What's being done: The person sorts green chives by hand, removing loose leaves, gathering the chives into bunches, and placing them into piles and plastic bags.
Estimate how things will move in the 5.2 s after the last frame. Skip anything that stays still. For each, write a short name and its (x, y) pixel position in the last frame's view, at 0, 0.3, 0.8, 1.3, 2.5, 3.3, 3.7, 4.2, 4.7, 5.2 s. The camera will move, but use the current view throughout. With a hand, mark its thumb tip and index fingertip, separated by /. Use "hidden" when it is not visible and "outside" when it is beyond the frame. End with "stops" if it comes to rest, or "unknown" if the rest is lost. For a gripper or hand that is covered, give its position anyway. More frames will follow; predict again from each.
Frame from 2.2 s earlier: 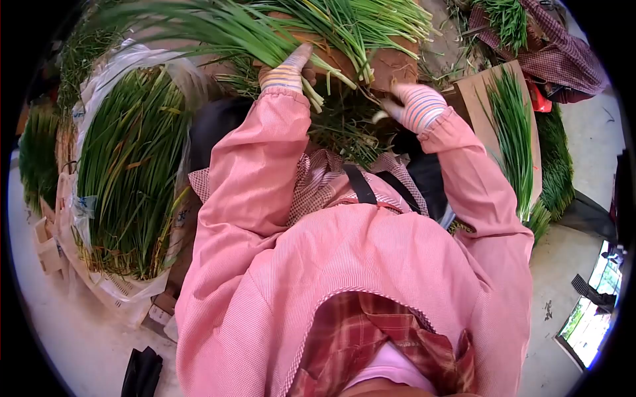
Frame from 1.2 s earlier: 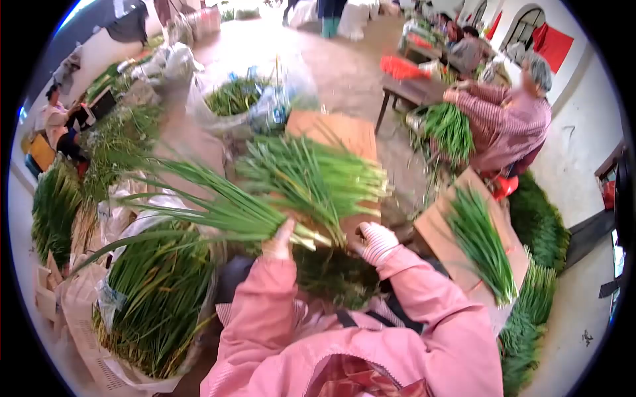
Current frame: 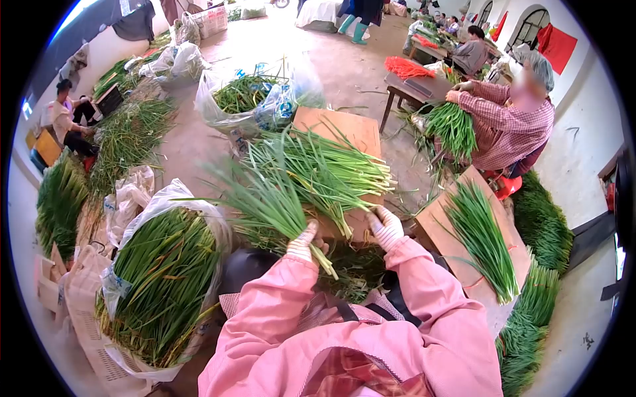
large bunch of green chives: (276, 206) (298, 210) (262, 214) (238, 212) (227, 217) (289, 232) (285, 231) (281, 231) (285, 226) (289, 228)
small bunch of green chives: (320, 189) (320, 189) (320, 189) (342, 180) (342, 204) (330, 208) stops
yellow chive leaf: hidden hidden hidden hidden (346, 201) (333, 202) (328, 201) (344, 205) (347, 222) (352, 228)
left hand: (313, 223)/(313, 225) (322, 233)/(322, 232) (292, 216)/(289, 212) (275, 211)/(270, 203) (259, 207)/(263, 211) (335, 247)/(332, 242) (334, 251)/(325, 240) (330, 250)/(321, 241) (327, 249)/(322, 243) (329, 248)/(326, 244)
right hand: (365, 216)/(365, 216) (338, 265)/(341, 260) (337, 237)/(342, 232) (371, 205)/(368, 206) (355, 244)/(367, 233) (334, 250)/(333, 248) (328, 233)/(330, 228) (330, 226)/(332, 225) (347, 245)/(345, 244) (340, 245)/(341, 233)

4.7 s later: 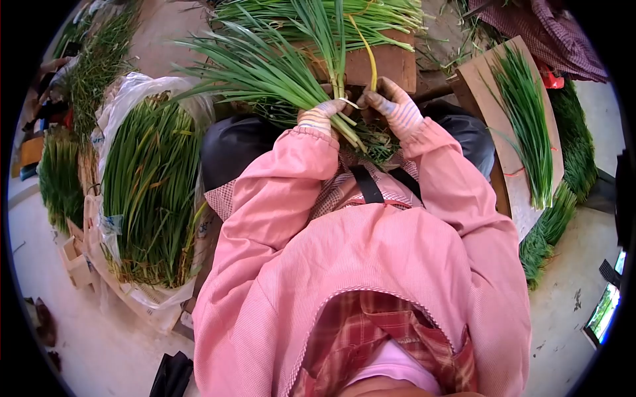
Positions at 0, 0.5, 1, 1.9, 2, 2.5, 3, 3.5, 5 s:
large bunch of green chives: (278, 74) (282, 76) (247, 92) (248, 97) (247, 98) (259, 105) (243, 113) (266, 109) (180, 147)
small bunch of green chives: (330, 42) (335, 40) (326, 50) (352, 54) (355, 49) (346, 58) (316, 55) (325, 62) (224, 65)
yellow chive leaf: (371, 58) (367, 79) stops
left hand: (340, 99)/(333, 91) (342, 97)/(338, 92) (324, 110)/(308, 102) (332, 139)/(317, 125) (330, 138)/(316, 124) (328, 131)/(313, 121) (307, 130)/(294, 117) (318, 130)/(313, 121) (233, 186)/(235, 159)
right hand: (369, 93)/(366, 91) (358, 92)/(359, 76) (359, 71)/(359, 65) (343, 94)/(341, 83) (349, 82)/(346, 82) (355, 80)/(353, 73) (429, 41)/(434, 35) (325, 95)/(320, 95) (362, 39)/(361, 38)

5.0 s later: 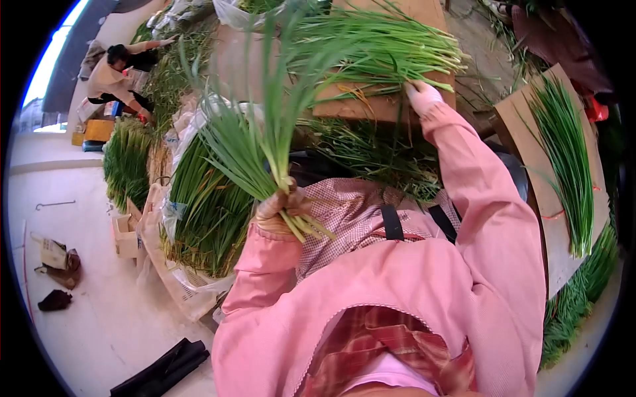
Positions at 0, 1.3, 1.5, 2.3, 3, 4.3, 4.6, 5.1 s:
large bunch of green chives: (243, 159) (333, 105) (270, 87) (254, 93) (244, 112) (321, 72) (267, 77) (316, 108)
few green chive stalks: hidden hidden hidden (408, 12) outside hidden hidden hidden
left hand: (278, 194)/(283, 175) (369, 131)/(370, 127) (318, 96)/(320, 95) (293, 98)/(293, 90) (314, 122)/(308, 103) (345, 106)/(305, 81) (319, 90)/(321, 82) (360, 127)/(355, 112)
right hand: (403, 83)/(404, 81) (371, 163)/(369, 171) (380, 172)/(380, 177) (442, 29)/(445, 24) (466, 4)/(465, 5) (431, 76)/(433, 70) (450, 70)/(452, 79) (479, 33)/(469, 40)

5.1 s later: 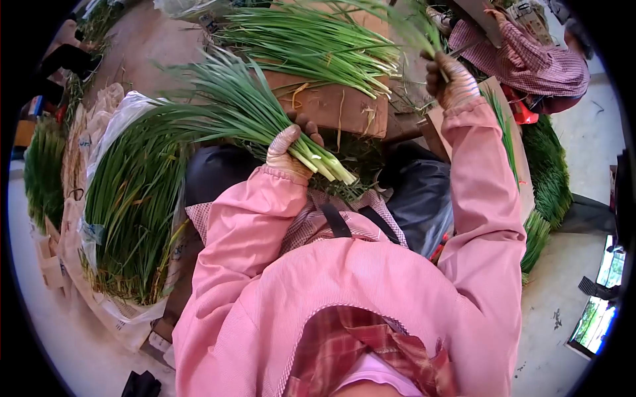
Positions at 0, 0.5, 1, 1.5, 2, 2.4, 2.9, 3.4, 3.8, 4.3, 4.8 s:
large bunch of green chives: (248, 109) (272, 122) (294, 114) (288, 100) (212, 85) (207, 103) (255, 99) (204, 90) (211, 97) (204, 99) (262, 115)
few green chive stalks: (412, 22) (337, 113) hidden hidden hidden hidden hidden hidden hidden hidden hidden
few green chive stalks: hidden hidden hidden hidden hidden hidden hidden hidden (361, 24) outside (343, 67)
left hand: (296, 132)/(290, 115) (322, 147)/(331, 129) (328, 133)/(335, 120) (331, 123)/(335, 118) (273, 98)/(271, 80) (246, 101)/(253, 86) (306, 114)/(307, 102) (273, 98)/(257, 79) (266, 97)/(262, 89) (263, 98)/(264, 93) (319, 132)/(311, 126)
right hand: (438, 49)/(423, 53) (355, 147)/(354, 149) (347, 173)/(343, 179) (351, 130)/(346, 125) (362, 97)/(365, 90) (429, 49)/(434, 47) (335, 141)/(336, 136) (379, 87)/(382, 78) (397, 50)/(399, 47) (501, 3)/(488, 10) (362, 114)/(354, 115)

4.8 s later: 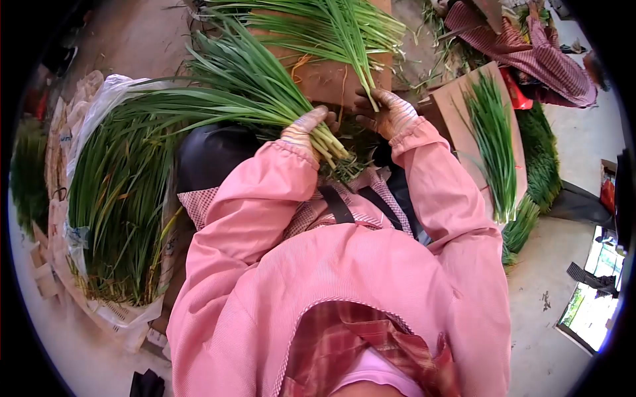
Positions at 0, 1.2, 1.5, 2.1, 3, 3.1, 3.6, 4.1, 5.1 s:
large bunch of green chives: (258, 91) (253, 95) (252, 95) (256, 90) (326, 16) (348, 4) (348, 2) (316, 33) (439, 52)
few green chive stalks: (350, 42) (327, 44) (313, 41) (311, 61) hidden hidden hidden hidden hidden
left hand: (323, 109)/(313, 103) (310, 119)/(313, 120) (310, 109)/(312, 111) (312, 108)/(313, 108) (327, 112)/(311, 88) (346, 93)/(323, 59) (377, 43)/(377, 17) (352, 45)/(362, 25) (489, 159)/(494, 134)
right hand: (369, 92)/(359, 92) outside (449, 9)/(441, 13) (331, 111)/(332, 113) (311, 79)/(344, 20) (342, 36)/outside (348, 5)/outside (352, 32)/(359, 20) (464, 199)/(478, 151)

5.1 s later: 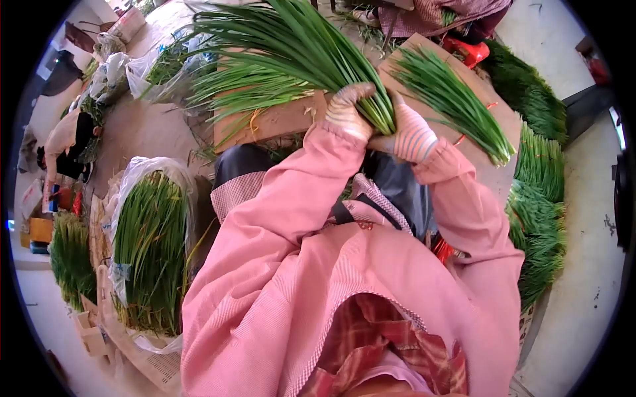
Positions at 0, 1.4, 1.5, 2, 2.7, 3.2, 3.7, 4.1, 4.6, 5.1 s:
large bunch of green chives: (318, 55) (449, 108) (454, 108) (440, 93) stops
handful of green chives: hidden hidden hidden hidden hidden hidden hidden (266, 53) (247, 52) (248, 59)
left hand: (369, 89)/(369, 72) (400, 24)/(395, 17) (478, 100)/(477, 75) (478, 136)/(492, 117) (410, 127)/(413, 122) (383, 69)/(377, 71) (327, 116)/(322, 97) (281, 119)/(275, 110) (285, 110)/(286, 103) (295, 124)/(297, 119)
right hand: (370, 130)/(374, 93) (505, 144)/(502, 132) (506, 147)/(503, 131) (499, 148)/(501, 122) (483, 146)/(492, 114) (482, 145)/(491, 113) (484, 147)/(492, 114) (349, 57)/(343, 49) (302, 48)/(304, 43) (309, 68)/(309, 60)

